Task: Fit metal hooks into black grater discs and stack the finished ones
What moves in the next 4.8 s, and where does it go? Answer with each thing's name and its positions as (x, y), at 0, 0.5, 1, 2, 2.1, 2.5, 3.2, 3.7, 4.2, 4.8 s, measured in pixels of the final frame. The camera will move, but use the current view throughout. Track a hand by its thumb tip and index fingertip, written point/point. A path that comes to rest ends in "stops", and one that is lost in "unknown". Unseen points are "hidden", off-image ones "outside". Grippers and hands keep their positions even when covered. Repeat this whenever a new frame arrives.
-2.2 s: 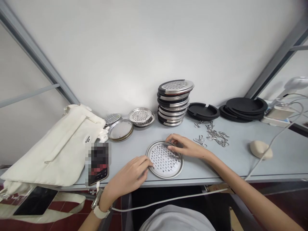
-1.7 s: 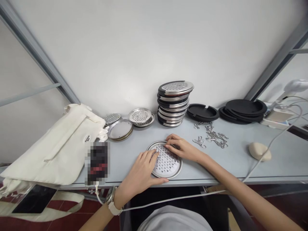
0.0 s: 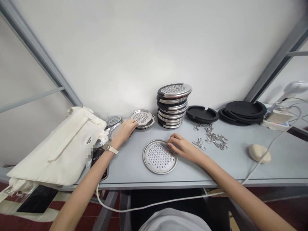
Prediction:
perforated steel grater lid: (141, 117) (139, 112) (159, 135) (160, 154) (160, 154) (160, 154) (160, 155) (164, 151) stops
black plastic disc holder: (202, 113) (202, 113) (202, 113) (202, 113) (202, 113) (202, 113) (202, 113) (202, 113) (201, 113) (229, 104)
left hand: (137, 126)/(139, 128) (133, 120)/(136, 122) (143, 143)/(142, 144) (145, 159)/(145, 153) (145, 159)/(145, 153) (146, 159)/(145, 153) (140, 160)/(146, 152) (142, 162)/(143, 151) (148, 167)/(151, 155) (146, 164)/(151, 155)
right hand: (170, 144)/(168, 147) (170, 144)/(168, 147) (172, 140)/(170, 131) (170, 143)/(167, 143) (170, 144)/(167, 144) (169, 145)/(167, 144) (169, 142)/(170, 148) (186, 134)/(178, 131) (208, 122)/(207, 118) (225, 119)/(227, 118)

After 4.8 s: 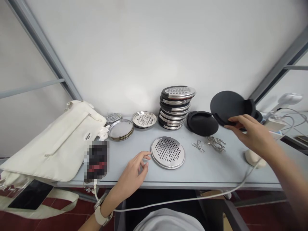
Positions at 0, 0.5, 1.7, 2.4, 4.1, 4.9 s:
black plastic disc holder: (232, 109) (154, 166) (148, 159) (148, 159) (147, 160) (131, 151)
pair of black plastic disc holders: (203, 123) (203, 123) (201, 117) (203, 119) (238, 113) (241, 114)
left hand: (147, 163)/(152, 155) (146, 157)/(147, 151) (141, 152)/(140, 149) (141, 152)/(140, 149) (141, 152)/(140, 150) (129, 150)/(121, 146)
right hand: (226, 124)/(228, 123) (173, 191)/(163, 191) (207, 116)/(211, 114) (206, 117)/(207, 118) (249, 107)/(271, 103) unknown

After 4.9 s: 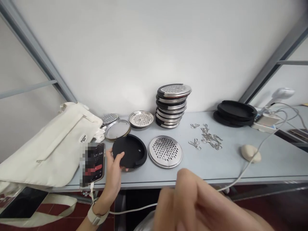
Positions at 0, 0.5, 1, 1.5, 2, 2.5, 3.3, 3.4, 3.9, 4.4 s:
perforated steel grater lid: (165, 151) (165, 151) (165, 151) (170, 150) (169, 146) (167, 146) (160, 155) (157, 156) (152, 155) (154, 155)
black plastic disc holder: (129, 151) (138, 162) (138, 162) (139, 163) (141, 162) (144, 159) (150, 158) (150, 157) (151, 157) (153, 156)

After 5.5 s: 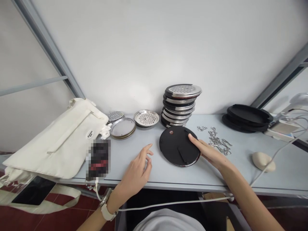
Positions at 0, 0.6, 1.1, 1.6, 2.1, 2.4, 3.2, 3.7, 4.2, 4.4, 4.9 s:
black plastic disc holder: (180, 146) (163, 153) (163, 154) (164, 150) (161, 150) (156, 148) (156, 154) stops
small metal hook: hidden hidden hidden hidden (225, 145) (226, 144) (167, 147) (157, 158) (159, 163) stops
left hand: (149, 160)/(152, 146) (159, 171)/(168, 157) (160, 171)/(168, 158) (165, 166)/(164, 154) (165, 165)/(159, 156) (162, 162)/(155, 158) (158, 163)/(157, 159) (156, 160)/(157, 160) (158, 161)/(156, 163) (158, 161)/(158, 164) (154, 156)/(154, 158)
right hand: (188, 135)/(183, 147) (167, 140)/(170, 143) (200, 137)/(199, 130) (228, 141)/(227, 144) (224, 143)/(229, 146) (224, 144)/(227, 150) (169, 149)/(174, 156) (160, 161)/(161, 166) (157, 168)/(157, 161) (159, 166)/(158, 166) (162, 165)/(166, 172)

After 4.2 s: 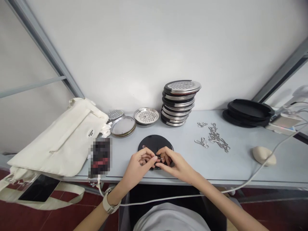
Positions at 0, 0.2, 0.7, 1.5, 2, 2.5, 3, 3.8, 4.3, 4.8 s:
black plastic disc holder: (155, 151) (155, 151) (155, 151) (156, 152) (155, 154) (156, 160) (156, 155) stops
small metal hook: (159, 159) (159, 160) (158, 160) (173, 147) (171, 149) (170, 146) (171, 145) stops
left hand: (157, 157)/(156, 160) (158, 158)/(158, 161) (154, 153)/(154, 155) (163, 156)/(167, 151) (169, 153)/(167, 151) (169, 150)/(166, 151) (170, 152)/(171, 147) (172, 151)/(174, 148) (173, 151)/(174, 148) (173, 150)/(178, 145)
right hand: (157, 165)/(157, 158) (159, 162)/(159, 163) (162, 161)/(166, 168) (175, 146)/(174, 155) (172, 148)/(178, 157) (172, 146)/(176, 154) (173, 148)/(177, 157) stops

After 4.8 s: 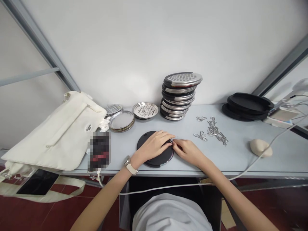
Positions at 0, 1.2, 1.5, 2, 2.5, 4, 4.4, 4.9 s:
right hand: (172, 143)/(175, 151) (173, 143)/(173, 149) (173, 145)/(174, 149) (173, 143)/(174, 149) (173, 142)/(171, 143) (173, 144)/(174, 150) stops

